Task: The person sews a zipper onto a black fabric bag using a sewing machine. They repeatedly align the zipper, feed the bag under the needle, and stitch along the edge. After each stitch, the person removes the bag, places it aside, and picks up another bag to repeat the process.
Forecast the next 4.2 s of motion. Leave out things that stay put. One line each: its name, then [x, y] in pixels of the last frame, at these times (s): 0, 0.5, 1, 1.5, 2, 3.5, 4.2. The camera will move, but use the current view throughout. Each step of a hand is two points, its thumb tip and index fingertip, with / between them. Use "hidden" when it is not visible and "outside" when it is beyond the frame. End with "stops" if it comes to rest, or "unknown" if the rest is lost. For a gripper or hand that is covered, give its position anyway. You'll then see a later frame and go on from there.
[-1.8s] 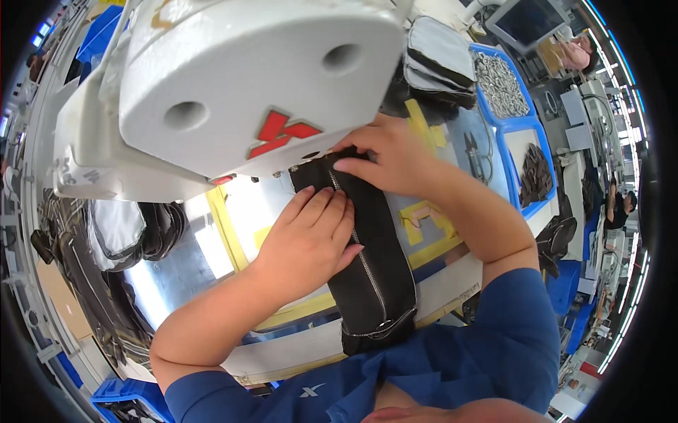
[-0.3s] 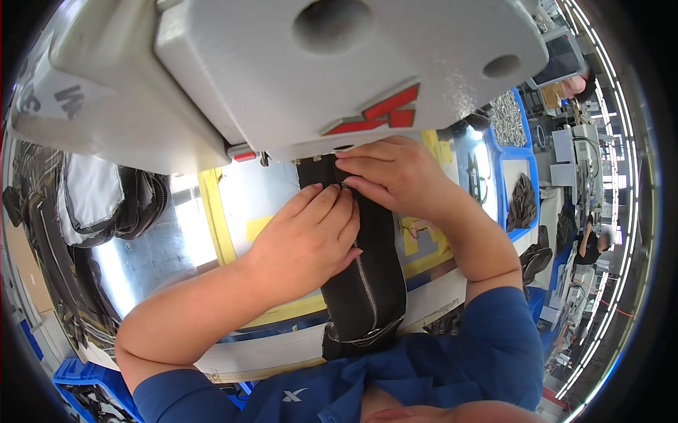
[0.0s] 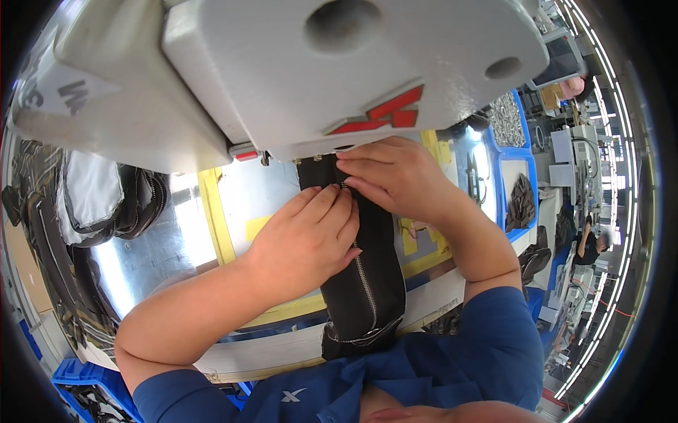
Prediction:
black zippered bag: [358, 259] [358, 255] [356, 251] [335, 260] [333, 261] [348, 255] [343, 252]
left hand: [346, 254]/[354, 207] [341, 235]/[336, 176] [341, 243]/[331, 180] [326, 240]/[305, 169] [324, 247]/[303, 170] [319, 234]/[325, 172] [329, 238]/[336, 201]
right hand: [353, 183]/[345, 165] [354, 182]/[345, 167] [363, 194]/[352, 179] [336, 187]/[329, 169] [332, 194]/[324, 172] [367, 195]/[355, 171] [482, 115]/[484, 110]

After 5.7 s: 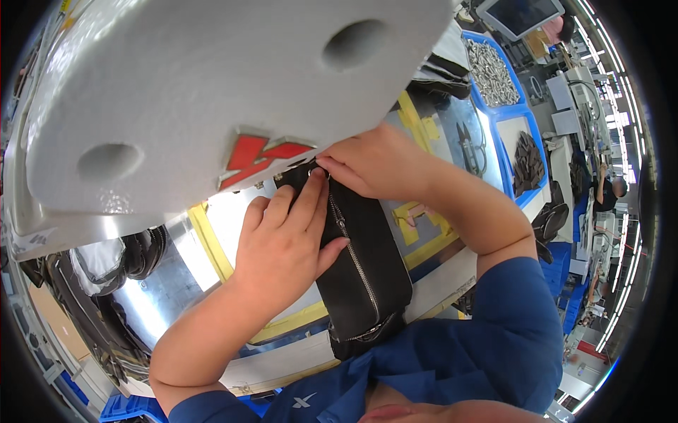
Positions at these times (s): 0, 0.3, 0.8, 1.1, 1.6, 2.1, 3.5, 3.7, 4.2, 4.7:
black zippered bag: [355, 257] [354, 258] [354, 257] [353, 256] [328, 263] [322, 260] [329, 264] [332, 265] [335, 259] [333, 257]
left hand: [334, 243]/[321, 184] [334, 244]/[321, 179] [328, 241]/[319, 181] [329, 239]/[318, 180] [305, 225]/[287, 176] [305, 231]/[287, 178] [327, 261]/[281, 178] [325, 261]/[277, 179] [319, 260]/[273, 172] [316, 252]/[274, 168]
right hand: [327, 164]/[332, 158] [328, 161]/[327, 153] [337, 179]/[326, 161] [335, 179]/[326, 160] [314, 174]/[300, 163] [317, 180]/[305, 171] [315, 233]/[305, 167] [313, 233]/[304, 168] [310, 228]/[300, 162] [310, 225]/[300, 163]

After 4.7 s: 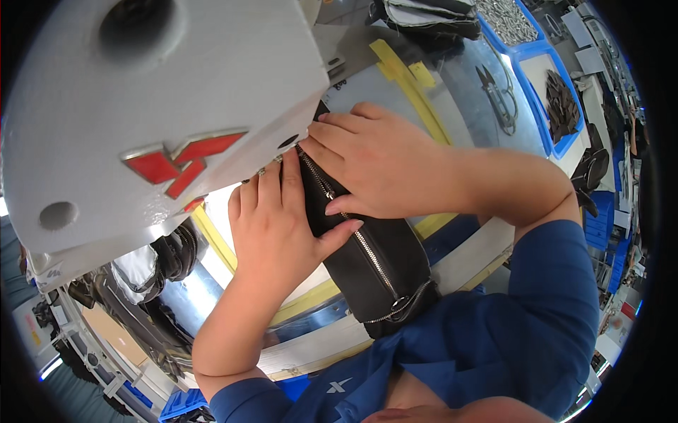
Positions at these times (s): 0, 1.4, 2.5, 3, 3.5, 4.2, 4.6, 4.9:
black zippered bag: [357, 233] [360, 233] [385, 292] stops
small pouch with pale gray lining: hidden outside [351, 238] [344, 245] [353, 250] stops
left hand: [347, 226]/[287, 150] [348, 239]/[289, 165] [292, 209]/[293, 202] [289, 221]/[285, 206] [315, 218]/[305, 204] [313, 214]/[304, 206] [312, 217]/[307, 208] [316, 215]/[312, 205]
right hand: [336, 201]/[313, 139] [431, 3]/[432, 3] [346, 190]/[333, 187] [347, 196]/[339, 192] [345, 204]/[338, 197] [347, 203]/[338, 195] [344, 207]/[334, 196] [336, 209]/[329, 197]

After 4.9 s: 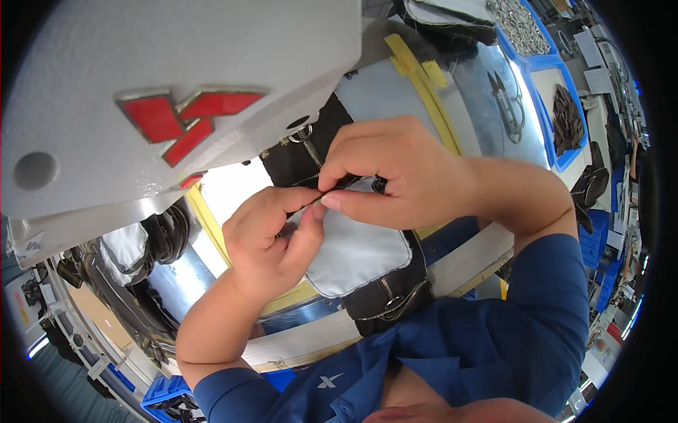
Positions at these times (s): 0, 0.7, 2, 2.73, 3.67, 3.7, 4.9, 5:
black zippered bag: [383, 286] [383, 286] [368, 245] [370, 236] stops
small pouch with pale gray lining: [353, 241] [351, 243] [313, 181] [308, 186] [326, 175] stops
left hand: [316, 205]/[314, 194] [310, 201]/[309, 192] [259, 145]/[244, 128] [258, 134]/[243, 121] [266, 142]/[256, 125] [267, 142]/[257, 125] [260, 160]/[243, 151] [265, 195]/[239, 176]
right hand: [339, 200]/[333, 187] [337, 192]/[334, 182] [308, 120]/[320, 117] [299, 116]/[313, 113] [311, 106]/[332, 100] [311, 106]/[332, 99] [316, 108]/[332, 100] [320, 106]/[333, 100]

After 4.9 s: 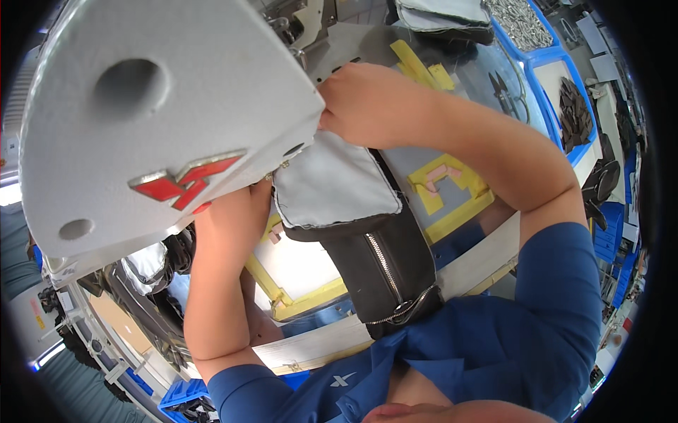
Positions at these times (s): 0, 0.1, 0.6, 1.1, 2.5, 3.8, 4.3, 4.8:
black zippered bag: [372, 245] [373, 242] [376, 250] [366, 251] [369, 251] [393, 242] [530, 259] hidden
small pouch with pale gray lining: [333, 184] [335, 184] [343, 185] [330, 184] [331, 182] [361, 156] hidden hidden
left hand: [271, 174]/[254, 165] [276, 207]/[251, 190] [362, 247]/[339, 182] [351, 254]/[333, 196] [351, 259]/[335, 201] [300, 210]/[315, 189] [280, 223]/[259, 188] [327, 179]/[320, 157]
right hand: [321, 122]/[336, 113] [324, 120]/[338, 113] [325, 120]/[340, 111] [323, 125]/[319, 120] [330, 115]/[334, 109] [401, 150]/[361, 113] [632, 153]/[622, 117] unknown

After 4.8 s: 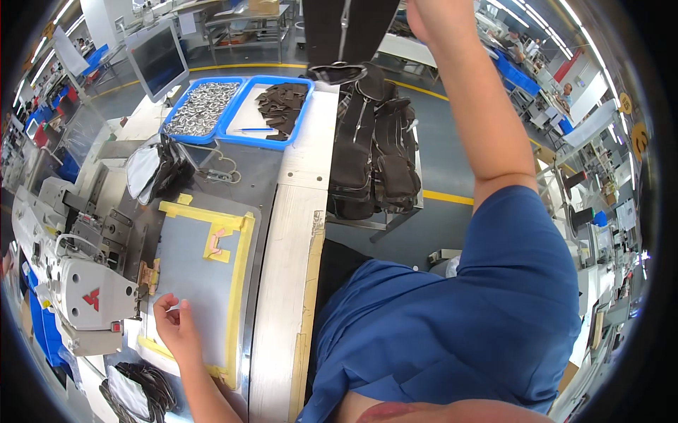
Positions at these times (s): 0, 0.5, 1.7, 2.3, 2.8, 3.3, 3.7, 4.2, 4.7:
black zippered bag: [344, 26] [383, 101] hidden hidden hidden hidden hidden hidden hidden
black zipper panel with plaid lining: hidden hidden outside outside outside [136, 340] [194, 323] [185, 315] [195, 321]
left hand: [184, 303]/[173, 296] [185, 305]/[177, 298] outside outside outside [156, 385]/[128, 363] [172, 323]/[152, 302] [206, 320]/[183, 305] [215, 326]/[202, 318]
right hand: outside [405, 12]/[404, 16] [259, 179]/[261, 178] [258, 181]/[259, 179] [258, 185]/[259, 183] [228, 335]/[200, 329] [269, 335]/[247, 332] [155, 299]/[134, 291] [177, 319]/[162, 304]

